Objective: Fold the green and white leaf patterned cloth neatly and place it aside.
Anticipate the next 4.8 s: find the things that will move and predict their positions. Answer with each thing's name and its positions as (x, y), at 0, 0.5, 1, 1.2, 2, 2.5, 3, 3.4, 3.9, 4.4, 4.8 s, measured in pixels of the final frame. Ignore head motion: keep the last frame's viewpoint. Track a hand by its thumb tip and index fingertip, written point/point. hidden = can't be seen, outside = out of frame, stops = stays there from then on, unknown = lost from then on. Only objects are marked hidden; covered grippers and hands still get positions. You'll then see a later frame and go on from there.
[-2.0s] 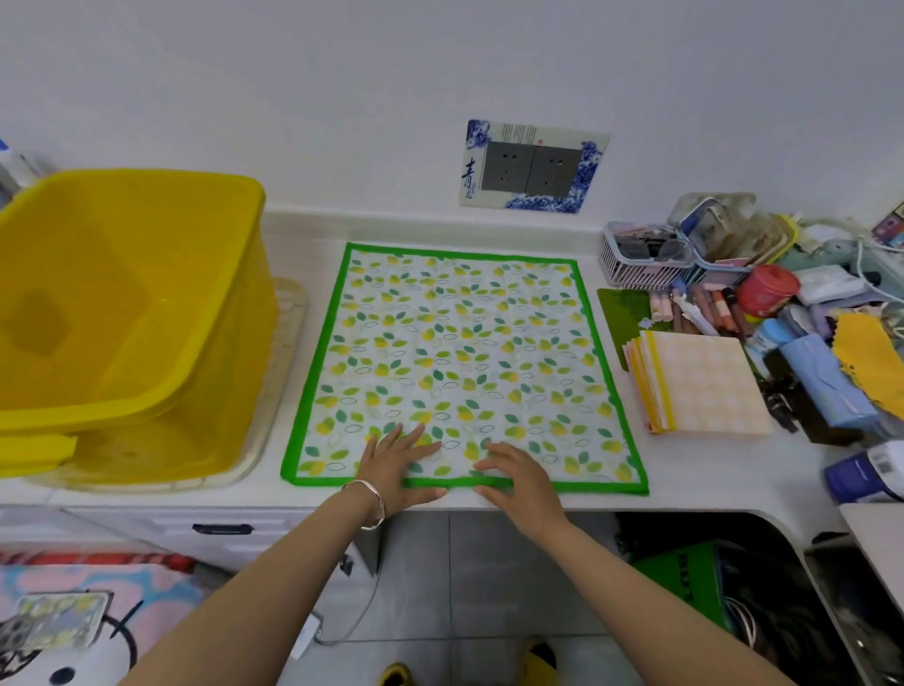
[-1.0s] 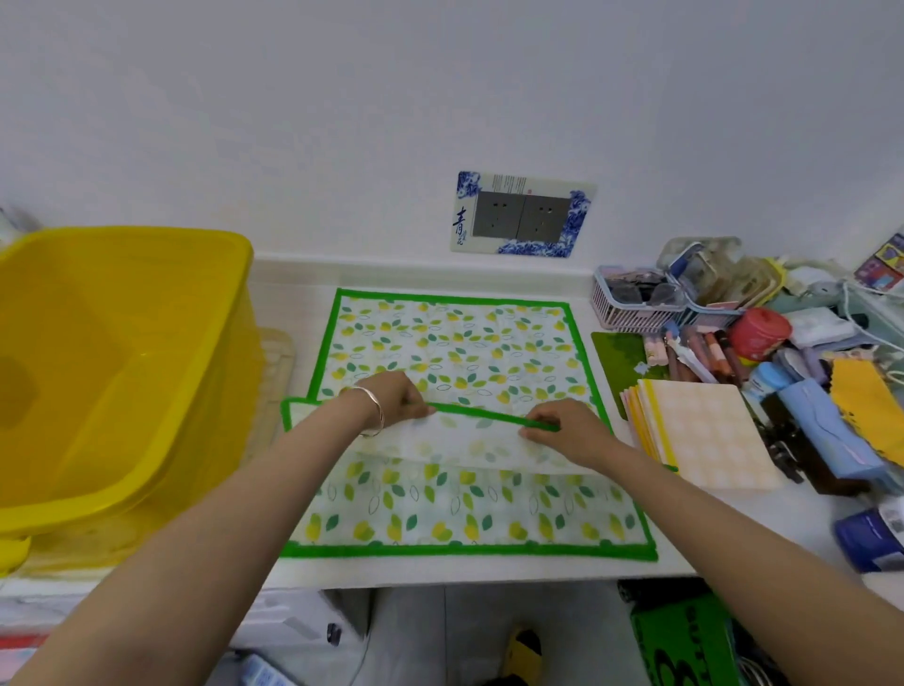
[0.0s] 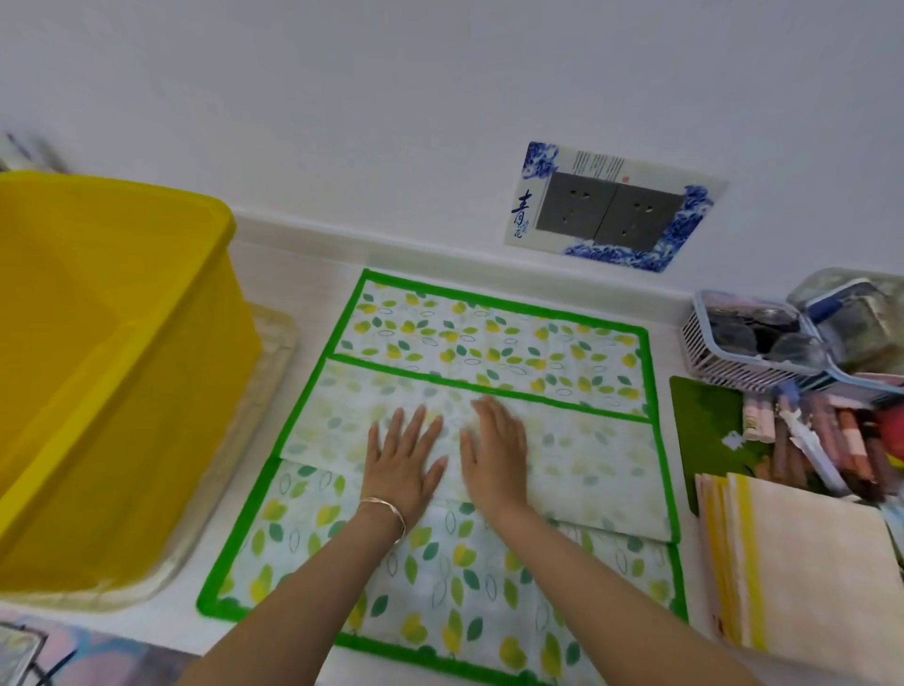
green-edged leaf patterned cloth: (487, 410) (486, 405) (483, 403) (484, 405) (484, 411) (483, 409) (480, 425) (481, 497) (494, 439) (495, 429) (489, 429)
left hand: (439, 450)/(431, 434) (448, 464)/(443, 412) (450, 463)/(444, 413) (443, 456)/(442, 413) (346, 451)/(350, 407) (418, 515)/(421, 439) (421, 483)/(416, 476) (411, 497)/(393, 502) (452, 434)/(455, 395) (454, 445)/(455, 400) (452, 442)/(454, 402)
right hand: (468, 425)/(475, 401) (514, 458)/(530, 420) (600, 476)/(626, 444) (514, 465)/(526, 426) (476, 471)/(491, 426) (506, 510)/(495, 472) (539, 522)/(518, 503) (559, 548)/(580, 565) (562, 416)/(548, 400) (557, 401)/(547, 384) (467, 416)/(471, 389)

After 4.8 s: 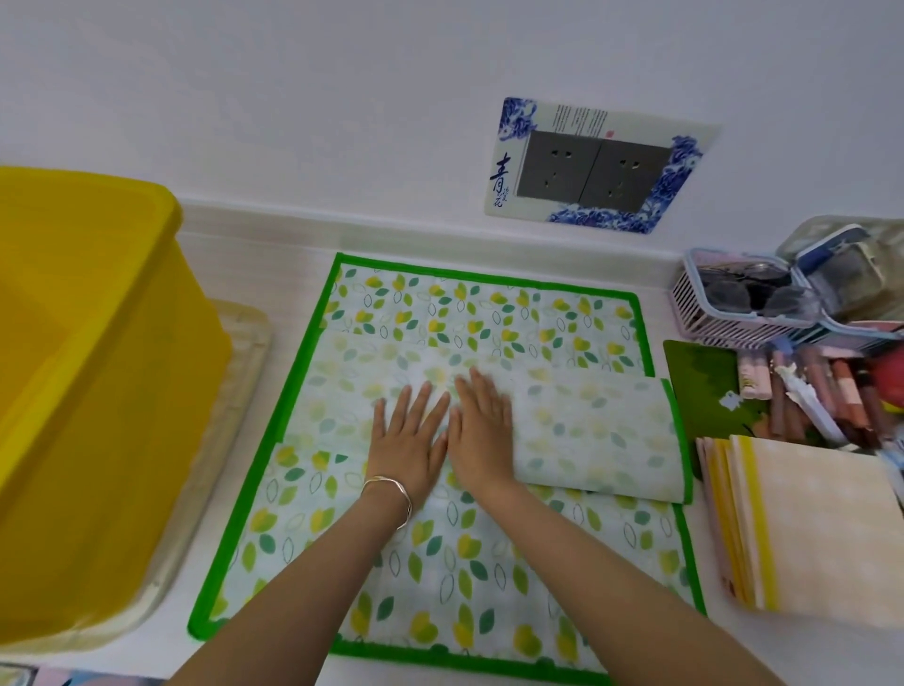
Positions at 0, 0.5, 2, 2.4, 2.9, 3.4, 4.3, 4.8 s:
green-edged leaf patterned cloth: (483, 413) (488, 413) (484, 414) (488, 409) (476, 421) (482, 469) (488, 471) (491, 463)
left hand: (446, 432)/(444, 388) (464, 442)/(447, 386) (379, 422)/(361, 378) (450, 383)/(435, 338) (429, 369)/(410, 360) (429, 472)/(398, 493) (400, 646)/(431, 508) (396, 646)/(434, 507)
right hand: (459, 401)/(461, 373) (530, 423)/(543, 386) (466, 431)/(483, 394) (504, 487)/(503, 483) (535, 463)/(542, 458) (527, 416)/(537, 407) (568, 567)/(520, 530) (554, 556)/(512, 522)

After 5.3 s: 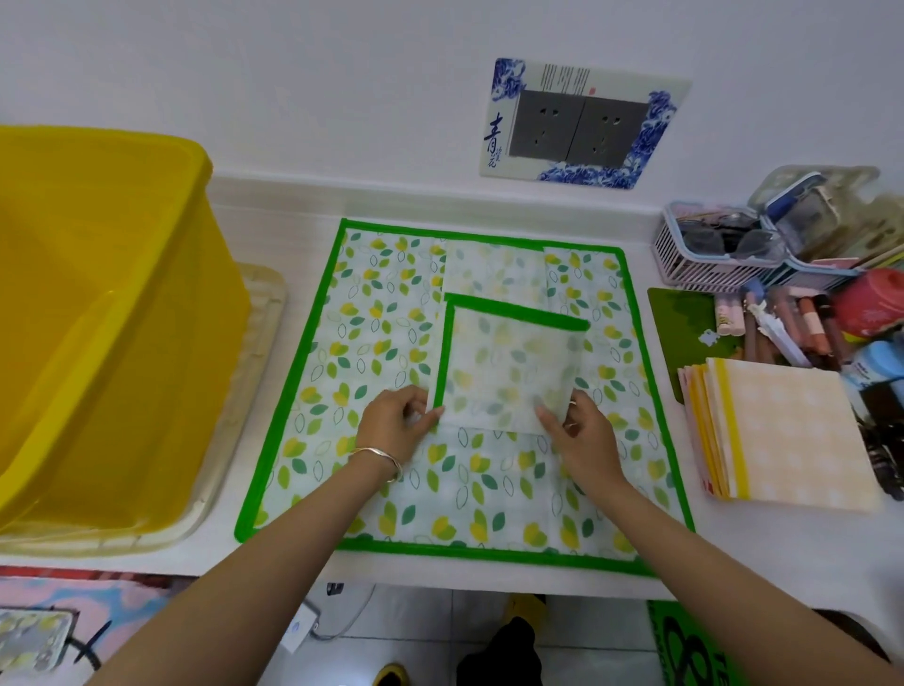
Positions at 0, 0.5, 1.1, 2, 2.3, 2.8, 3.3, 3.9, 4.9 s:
green-edged leaf patterned cloth: (501, 347) (495, 343) (495, 340) (495, 340) (495, 341) (493, 413) (494, 431) (504, 371) (497, 360)
left hand: (443, 407)/(430, 413) (443, 402)/(424, 365) (485, 408)/(474, 365) (482, 425)/(457, 361) (462, 429)/(459, 371) (396, 457)/(481, 441) (392, 487)/(457, 434) (443, 413)/(412, 425) (477, 364)/(479, 331)
right hand: (535, 406)/(544, 395) (540, 395)/(557, 388) (494, 398)/(502, 362) (524, 430)/(533, 374) (560, 421)/(536, 375) (537, 504)/(509, 452) (542, 477)/(523, 432) (548, 412)/(553, 422) (513, 365)/(519, 339)

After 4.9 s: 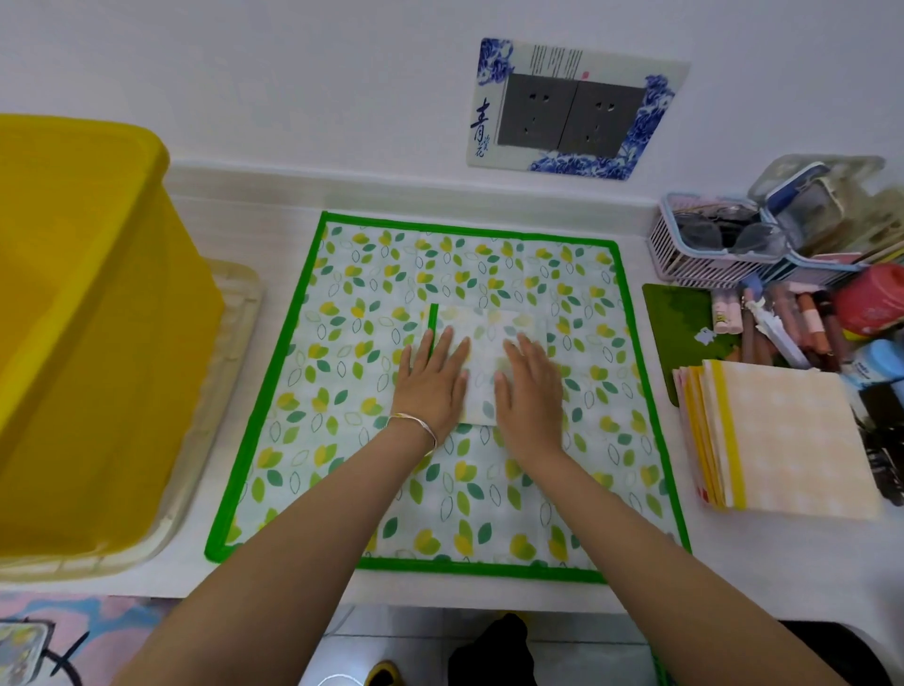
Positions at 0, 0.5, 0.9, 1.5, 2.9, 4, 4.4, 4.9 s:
green-edged leaf patterned cloth: (484, 364) (483, 366) (485, 366) (489, 370) (546, 426) (770, 435) (759, 433) (791, 443)
left hand: (463, 367)/(466, 332) (465, 371)/(459, 334) (463, 371)/(457, 332) (494, 344)/(482, 306) (478, 413)/(473, 415) (736, 422)/(710, 416) (720, 418)/(700, 413) (662, 406)/(646, 398)
right hand: (502, 369)/(509, 341) (472, 371)/(477, 335) (514, 372)/(531, 336) (515, 371)/(532, 336) (585, 407)/(586, 404) (851, 427)/(849, 412) (830, 425)/(835, 412) (833, 391)/(840, 373)

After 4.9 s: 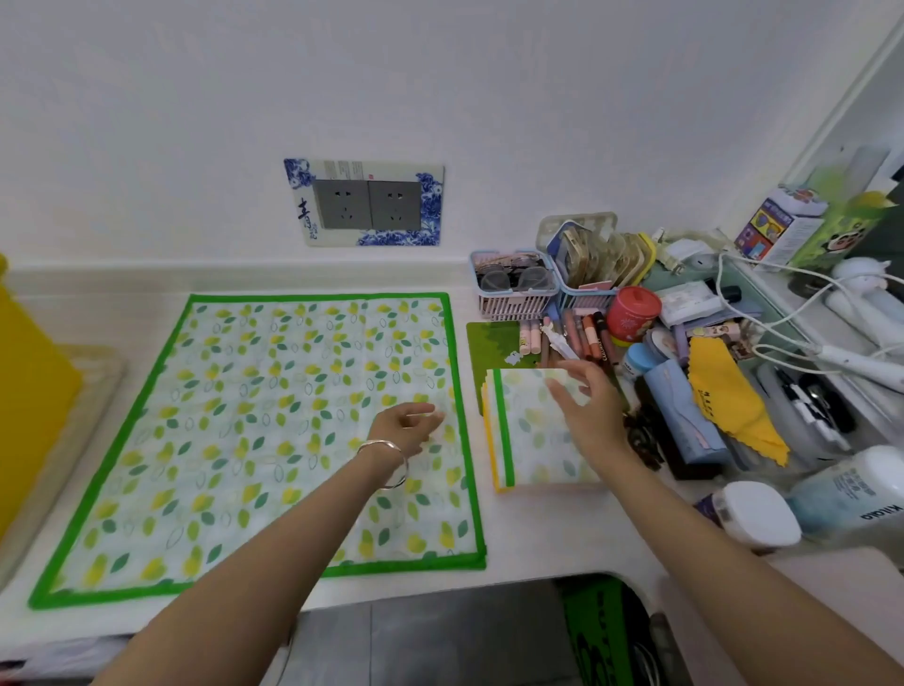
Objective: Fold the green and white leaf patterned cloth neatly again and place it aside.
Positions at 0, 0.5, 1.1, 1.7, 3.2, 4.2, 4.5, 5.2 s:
green-edged leaf patterned cloth: (299, 417) (299, 417) (330, 407) (328, 399) (352, 391) (342, 394) (342, 393) (353, 394)
left hand: (440, 411)/(435, 408) (260, 537)/(262, 493) (210, 587)/(256, 524) (219, 515)/(226, 519) (282, 408)/(292, 401) (282, 408)/(281, 380) (276, 407)/(279, 377) (245, 410)/(251, 386)
right hand: (548, 380)/(554, 367) (294, 548)/(297, 532) (287, 569)/(288, 559) (286, 513)/(289, 512) (322, 375)/(323, 361) (410, 392)/(432, 366) (383, 386)/(405, 361) (307, 392)/(321, 366)

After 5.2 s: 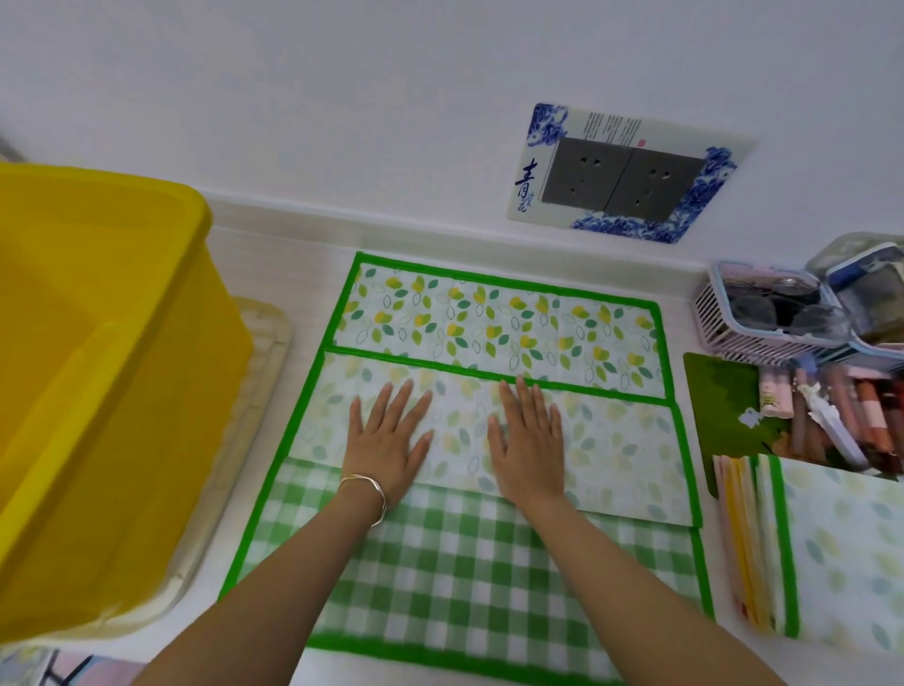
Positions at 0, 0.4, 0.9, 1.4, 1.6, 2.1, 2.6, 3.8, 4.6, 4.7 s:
green-edged leaf patterned cloth: (499, 392) (500, 394) (498, 393) (499, 391) (502, 386) (507, 429) (503, 395) (494, 388) stops
left hand: (430, 430)/(427, 390) (389, 428)/(378, 382) (452, 506)/(460, 440) (452, 496)/(459, 440) (453, 466)/(455, 443) (454, 428)/(427, 441) (485, 371)/(476, 346) (470, 388)/(466, 373) (490, 401)/(475, 356) (490, 400)/(474, 355)
right hand: (497, 418)/(507, 380) (499, 419)/(507, 382) (533, 507)/(524, 456) (574, 499)/(541, 458) (570, 473)/(546, 453) (576, 467)/(567, 468) (558, 376)/(549, 367) (484, 396)/(488, 372) (618, 410)/(632, 378) (604, 405)/(620, 373)

